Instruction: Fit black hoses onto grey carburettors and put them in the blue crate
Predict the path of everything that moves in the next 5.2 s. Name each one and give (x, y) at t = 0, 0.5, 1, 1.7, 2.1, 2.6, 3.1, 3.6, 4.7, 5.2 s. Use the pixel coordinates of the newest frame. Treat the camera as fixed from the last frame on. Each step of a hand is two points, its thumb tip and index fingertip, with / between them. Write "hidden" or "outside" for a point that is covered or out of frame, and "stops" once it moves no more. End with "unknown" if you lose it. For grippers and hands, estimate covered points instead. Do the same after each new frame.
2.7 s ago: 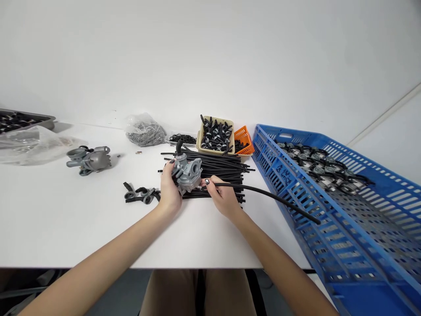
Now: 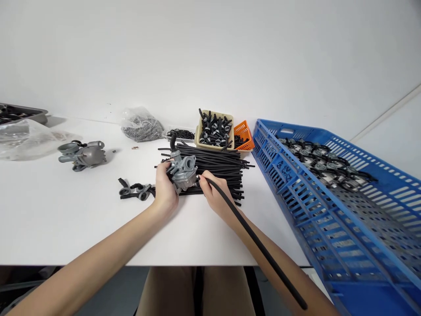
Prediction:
grey carburettor: (184, 172) (184, 172) (181, 171) (189, 172) (194, 178) (195, 179) (185, 163) (185, 164) (194, 171) (191, 174)
long black hose: (245, 225) (244, 239) (201, 236) (201, 163) (176, 160) (168, 156) (192, 174) (194, 169) (196, 172) (192, 184)
left hand: (169, 161)/(175, 162) (168, 160)/(175, 163) (166, 161)/(175, 161) (176, 160)/(182, 161) (183, 162)/(195, 166) (183, 159)/(198, 164) (182, 159)/(177, 150) (184, 161)/(178, 154) (191, 165)/(189, 157) (179, 151)/(197, 151)
right hand: (200, 177)/(207, 189) (197, 179)/(201, 189) (195, 179)/(198, 190) (199, 176)/(200, 156) (198, 191)/(199, 156) (200, 193)/(204, 152) (207, 170)/(204, 172) (203, 178)/(200, 178) (199, 177)/(204, 158) (209, 175)/(208, 156)

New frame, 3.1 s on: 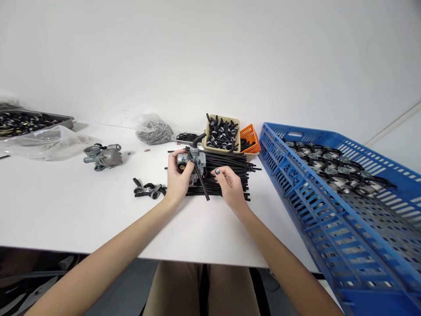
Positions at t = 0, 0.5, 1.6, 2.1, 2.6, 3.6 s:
grey carburettor: (193, 164) (192, 165) (200, 172) (198, 175) (203, 167) (344, 184)
long black hose: (199, 176) (201, 170) (204, 173) (201, 184) (210, 170) (366, 193)
left hand: (191, 161)/(186, 153) (192, 163)/(186, 155) (199, 167)/(197, 159) (187, 153)/(205, 153) (185, 158)/(196, 146) unknown
right hand: (214, 171)/(211, 173) (210, 179)/(206, 179) (206, 177)/(210, 160) (215, 176)/(215, 158) (207, 187)/(222, 154) (363, 204)/(359, 177)

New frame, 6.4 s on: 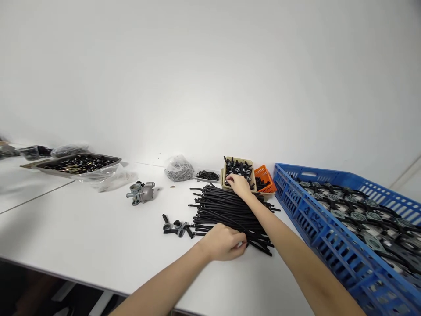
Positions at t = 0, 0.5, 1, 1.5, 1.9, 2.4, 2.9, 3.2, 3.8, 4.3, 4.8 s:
grey carburettor: (141, 192) (141, 192) (141, 192) (139, 192) (137, 193) (142, 215) (253, 267) (254, 260) (250, 248) (240, 242) (239, 242)
metal cap with black rubber elbow: hidden (261, 194) (258, 195) (261, 197) (262, 196) (261, 198) (260, 197) (257, 198) (256, 202) (248, 211) (245, 213)
left hand: (243, 244)/(241, 248) (238, 237)/(240, 242) (179, 217)/(177, 214) (130, 202)/(130, 192) (127, 203)/(124, 202) (141, 200)/(134, 206) (250, 241)/(239, 245) (264, 244)/(250, 243) (251, 259)/(257, 236) (242, 231)/(241, 229) (240, 231)/(239, 231)
right hand: (228, 179)/(226, 179) (263, 194)/(264, 191) (263, 198)/(262, 193) (262, 197)/(261, 193) (262, 198)/(261, 193) (262, 199)/(261, 194) (261, 199)/(261, 195) (258, 200)/(257, 195) (259, 198)/(255, 197) (250, 216)/(252, 210) (248, 223)/(244, 207)

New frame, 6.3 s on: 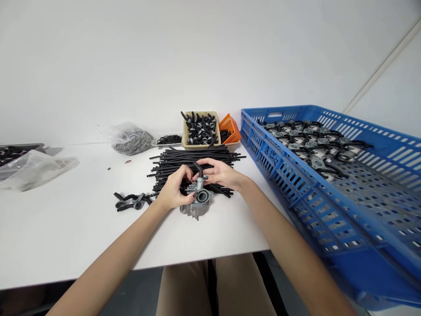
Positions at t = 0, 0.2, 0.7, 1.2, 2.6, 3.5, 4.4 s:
right hand: (203, 179)/(197, 165) (203, 179)/(197, 164) (194, 180)/(192, 164) (206, 177)/(198, 164) (200, 179)/(195, 178) (203, 180)/(201, 178) (200, 182)/(194, 180)

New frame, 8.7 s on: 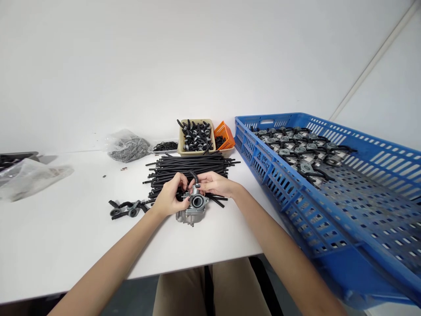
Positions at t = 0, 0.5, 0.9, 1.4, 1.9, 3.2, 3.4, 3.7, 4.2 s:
grey carburettor: (193, 205) (193, 206) (191, 205) (196, 191) (194, 192) (194, 190) (192, 194) (186, 190) (195, 199)
metal cap with black rubber elbow: (195, 179) (196, 179) (196, 179) (203, 167) (198, 165) (197, 166) (197, 163) (190, 161) (202, 172)
left hand: (189, 196)/(184, 189) (188, 196)/(184, 188) (188, 196)/(182, 187) (194, 190)/(193, 170) (189, 185)/(198, 185) (192, 190)/(194, 177) (183, 189)/(198, 175) (178, 182)/(195, 171) (187, 194)/(199, 187)
right hand: (196, 189)/(191, 188) (193, 190)/(190, 189) (192, 191)/(190, 188) (196, 176)/(196, 175) (195, 173)/(192, 173) (201, 168)/(194, 153) (211, 161)/(204, 148) (202, 172)/(196, 168) (199, 180)/(191, 176)

